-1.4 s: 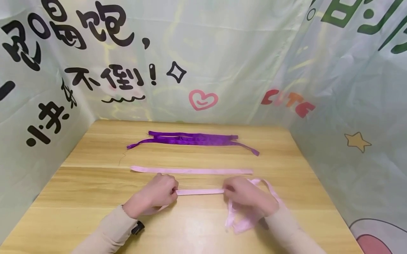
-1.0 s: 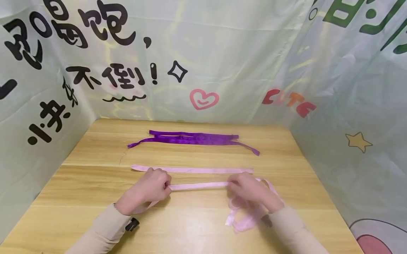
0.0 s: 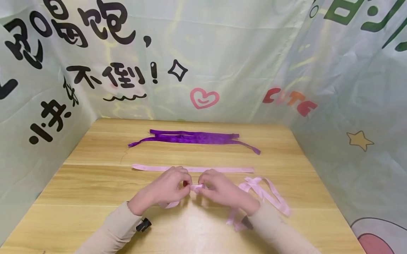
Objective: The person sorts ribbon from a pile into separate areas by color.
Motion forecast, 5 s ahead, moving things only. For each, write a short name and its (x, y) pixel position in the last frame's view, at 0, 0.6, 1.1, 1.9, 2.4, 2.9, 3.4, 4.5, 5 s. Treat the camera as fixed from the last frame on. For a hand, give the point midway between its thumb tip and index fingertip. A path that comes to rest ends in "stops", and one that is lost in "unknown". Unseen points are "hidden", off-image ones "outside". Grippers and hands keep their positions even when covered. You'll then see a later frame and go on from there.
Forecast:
pink satin ribbon: (196, 187) (194, 179) (196, 170) (195, 171) (195, 178) (196, 176) stops
left hand: (194, 190) (181, 180) (172, 174) (148, 173) (140, 176) (135, 176) (134, 172) (171, 172) (210, 185)
right hand: (200, 190) (210, 183) (223, 173) (240, 175) (249, 183) (258, 180) (260, 180) (262, 176) (251, 199)

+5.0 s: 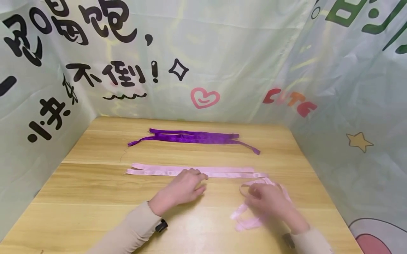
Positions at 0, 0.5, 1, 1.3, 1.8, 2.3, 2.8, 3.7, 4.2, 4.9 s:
pink satin ribbon: (254, 222) (250, 211) (242, 208) (238, 205) (225, 196) (203, 188) (186, 183) (191, 184) (190, 180) (193, 176)
left hand: (210, 185) (231, 200) (242, 206) (234, 211) (213, 199) (184, 190) (161, 183) (136, 179) (128, 174) (131, 173)
right hand: (251, 200) (243, 210) (239, 211) (242, 211) (241, 200) (242, 195) (245, 188) (247, 191) (250, 188) (255, 184)

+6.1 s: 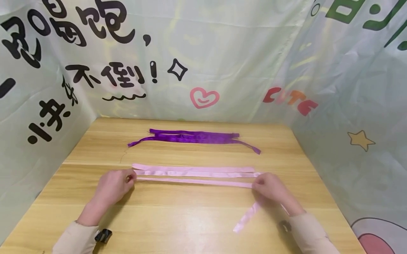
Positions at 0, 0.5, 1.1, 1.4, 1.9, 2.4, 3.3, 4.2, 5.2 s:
pink satin ribbon: (258, 205) (258, 205) (258, 205) (258, 205) (258, 205) (258, 205) (247, 210) (240, 202) (214, 200)
left hand: (136, 182) (135, 184) (130, 180) (129, 178) (144, 178) (191, 188) (241, 213) (242, 207) (185, 198)
right hand: (257, 190) (258, 187) (258, 184) (260, 180) (269, 178) (266, 184) (250, 210) (243, 203) (245, 203)

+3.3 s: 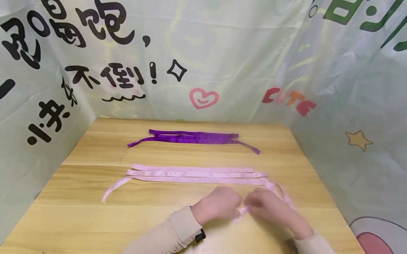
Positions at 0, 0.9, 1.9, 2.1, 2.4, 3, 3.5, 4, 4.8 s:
pink satin ribbon: (247, 208) (238, 201) (214, 198) (208, 196) (201, 193) (195, 191) (194, 187) stops
left hand: (241, 213) (242, 207) (185, 198) (173, 196) (159, 194) (142, 192) (135, 188) (131, 186) (128, 184)
right hand: (250, 209) (242, 203) (244, 202) (244, 202) (243, 199) (247, 196) (250, 192) (256, 190) (260, 188)

